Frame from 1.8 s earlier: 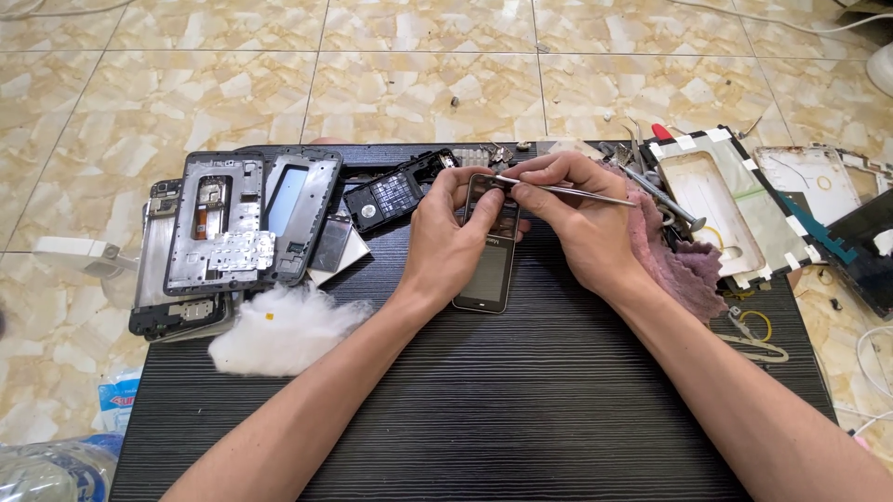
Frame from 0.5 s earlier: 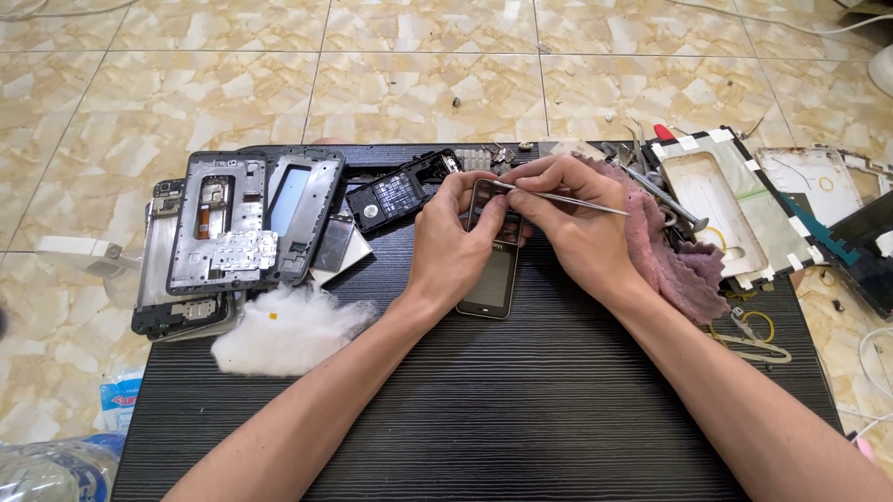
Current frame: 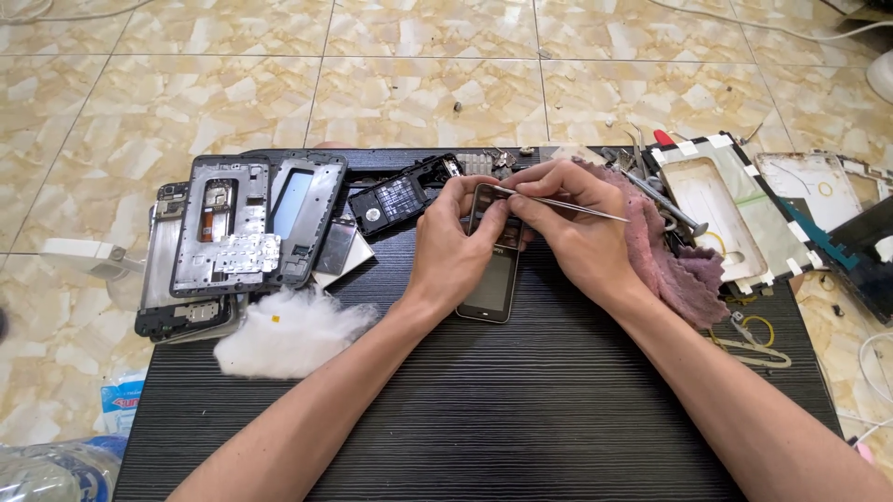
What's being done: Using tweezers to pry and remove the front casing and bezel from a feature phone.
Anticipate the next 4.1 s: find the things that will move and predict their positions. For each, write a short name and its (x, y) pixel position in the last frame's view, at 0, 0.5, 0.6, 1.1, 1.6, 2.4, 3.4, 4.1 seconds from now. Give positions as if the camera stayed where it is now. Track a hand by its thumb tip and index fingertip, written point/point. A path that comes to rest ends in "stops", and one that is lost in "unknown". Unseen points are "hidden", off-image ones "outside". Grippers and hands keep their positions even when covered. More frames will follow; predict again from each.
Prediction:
black feature phone: (494, 254) (494, 249) (487, 248) (482, 250) (483, 252) (485, 252) (482, 245) (479, 244)
metal tweezers: (561, 204) (573, 195) (574, 193) (577, 193) (578, 191) (579, 190) (576, 189) (574, 185)
left hand: (507, 209)/(504, 185) (501, 199)/(489, 182) (497, 196)/(487, 182) (499, 203)/(484, 185) (500, 205)/(485, 186) (500, 201)/(485, 183) (501, 208)/(484, 173) (493, 198)/(483, 173)
right hand: (515, 198)/(526, 194) (516, 191)/(531, 190) (522, 189)/(538, 190) (524, 187)/(540, 188) (528, 185)/(544, 187) (533, 183)/(548, 186) (523, 186)/(541, 183) (524, 182)/(544, 180)

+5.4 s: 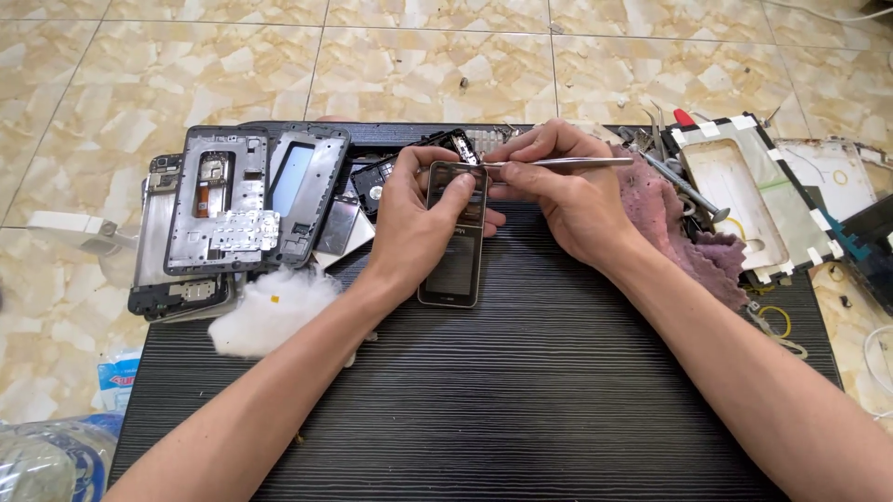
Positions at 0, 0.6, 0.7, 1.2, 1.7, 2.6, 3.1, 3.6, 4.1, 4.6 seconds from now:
black feature phone: (453, 234) (475, 227) (472, 231) (466, 241) (466, 244) (469, 236) stops
left hand: (459, 177)/(450, 160) (480, 168)/(466, 157) (475, 174)/(464, 161) (466, 183)/(461, 169) (474, 187)/(472, 170) (479, 180)/(469, 163) (481, 182)/(463, 163) (481, 170)/(468, 158) (483, 168)/(476, 167) (484, 180)/(484, 169)
right hand: (504, 164)/(522, 161) (504, 159)/(527, 155) (507, 161)/(527, 156) (497, 174)/(518, 167) (496, 173)/(515, 166) (503, 161)/(525, 160) (498, 169)/(521, 163) (502, 150)/(523, 143) (498, 167)/(512, 144) (495, 169)/(511, 147)

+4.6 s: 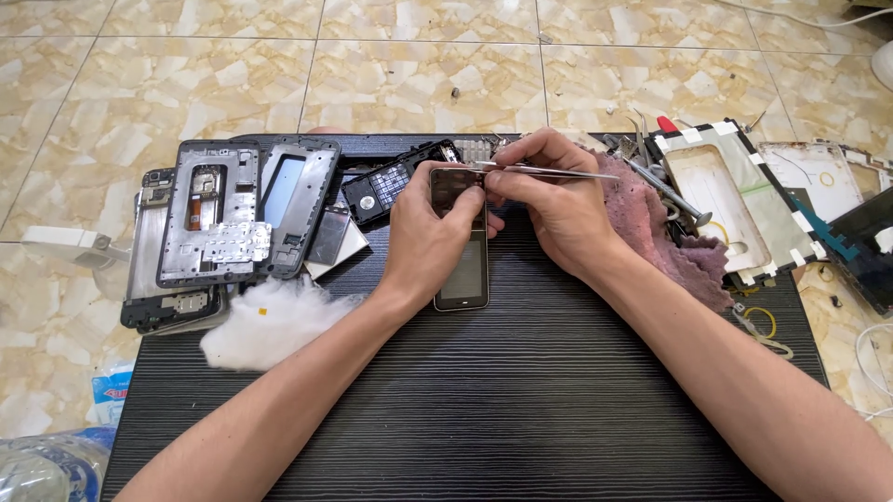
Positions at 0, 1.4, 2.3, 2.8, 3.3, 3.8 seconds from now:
metal tweezers: (547, 172) (542, 166) (556, 169) (547, 167) (557, 169) (566, 169)
left hand: (475, 190)/(475, 180) (478, 186)/(481, 179) (492, 197)/(493, 185) stops
right hand: (485, 179)/(500, 157) (496, 161)/(506, 152) (496, 166)/(518, 161) (499, 163)/(516, 162) (490, 159)/(506, 162) (500, 160)/(517, 160)

